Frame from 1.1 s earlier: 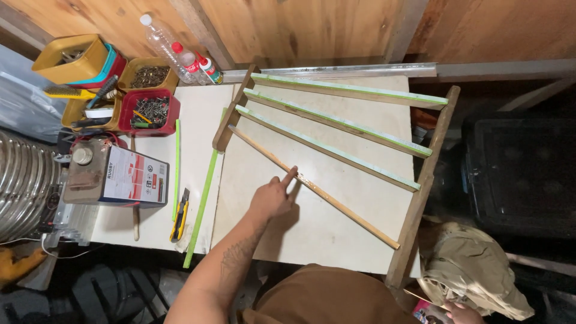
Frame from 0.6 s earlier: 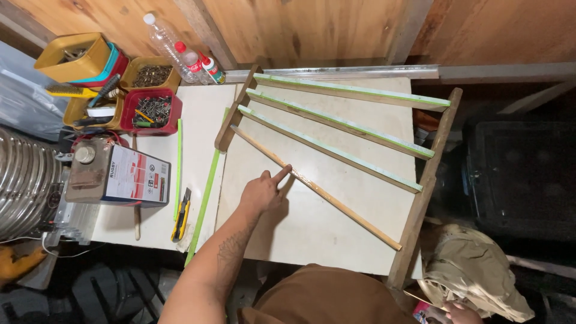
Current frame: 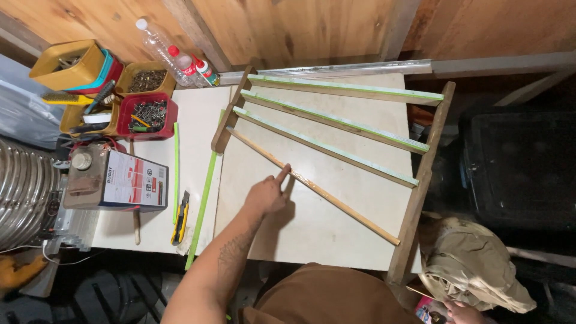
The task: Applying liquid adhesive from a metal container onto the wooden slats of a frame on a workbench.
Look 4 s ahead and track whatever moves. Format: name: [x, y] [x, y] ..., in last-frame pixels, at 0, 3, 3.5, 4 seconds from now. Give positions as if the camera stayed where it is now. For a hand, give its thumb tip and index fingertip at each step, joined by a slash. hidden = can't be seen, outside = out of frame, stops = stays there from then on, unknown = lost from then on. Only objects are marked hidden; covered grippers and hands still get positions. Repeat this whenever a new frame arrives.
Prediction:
thin wooden applicator stick: [427, 296] hidden hidden [423, 283]
left hand: [286, 192]/[288, 164] [237, 151]/[223, 123] [238, 150]/[226, 125] [255, 175]/[246, 155]

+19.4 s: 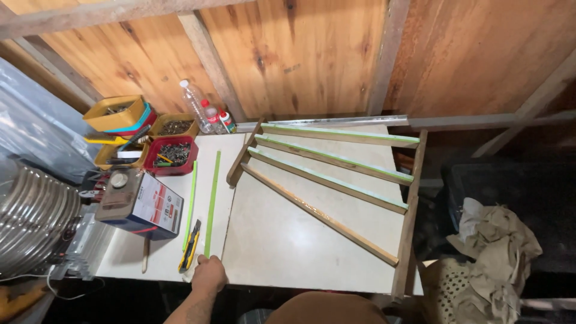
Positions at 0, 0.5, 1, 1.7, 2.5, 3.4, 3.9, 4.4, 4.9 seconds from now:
wooden slatted frame: [329, 175] [329, 175] [329, 175] [329, 177] [318, 191] [310, 205] stops
long green and white foam strip: [212, 205] [210, 206] [211, 213] [219, 222] [240, 207] [392, 235] [352, 257] [323, 291] [335, 288]
left hand: [216, 273]/[214, 266] [208, 274]/[211, 267] [222, 268]/[204, 251] [240, 296]/[226, 280] [250, 290]/[236, 270] [334, 302]/[331, 294] outside [319, 305]/[321, 302] [323, 314]/[323, 318]

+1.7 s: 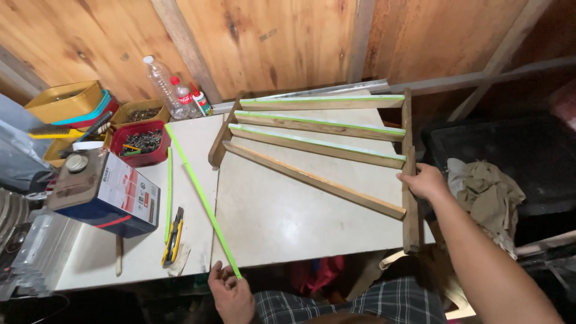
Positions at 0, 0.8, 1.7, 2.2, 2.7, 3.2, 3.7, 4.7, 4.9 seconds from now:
wooden slatted frame: [318, 144] [308, 159] stops
long green and white foam strip: [203, 200] [226, 179] [399, 173] [360, 205] [335, 244] [347, 238] [395, 208] [319, 271] [336, 268]
left hand: [238, 278]/[218, 265] [249, 268]/[230, 250] [346, 260]/[341, 254] [297, 297]/[303, 309] [333, 259]/[334, 257] [339, 268]/[339, 274] [292, 289]/[297, 293] [316, 291]/[301, 253] [339, 280]/[337, 266]
right hand: [397, 174]/[418, 165] [406, 174]/[414, 162] [403, 146]/[391, 165] [404, 132]/[387, 135] [355, 196]/[343, 196] [390, 170]/[384, 171] [470, 145]/[470, 154] [346, 264]/[348, 255] [353, 265]/[350, 255]

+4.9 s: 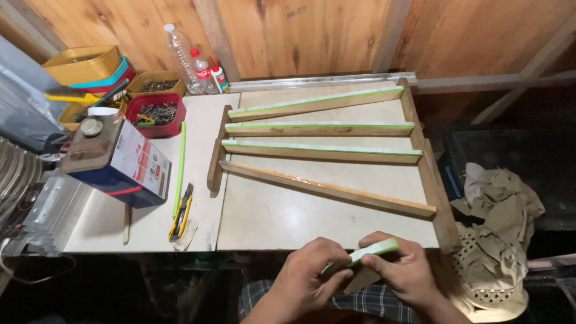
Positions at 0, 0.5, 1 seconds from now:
long green and white foam strip: [347, 261] [416, 244] [390, 250]
left hand: [349, 273]/[350, 259] [322, 271]/[324, 261] [222, 285]/[224, 278]
right hand: [363, 260]/[360, 249] [501, 228]/[491, 216] [551, 220]/[541, 213]

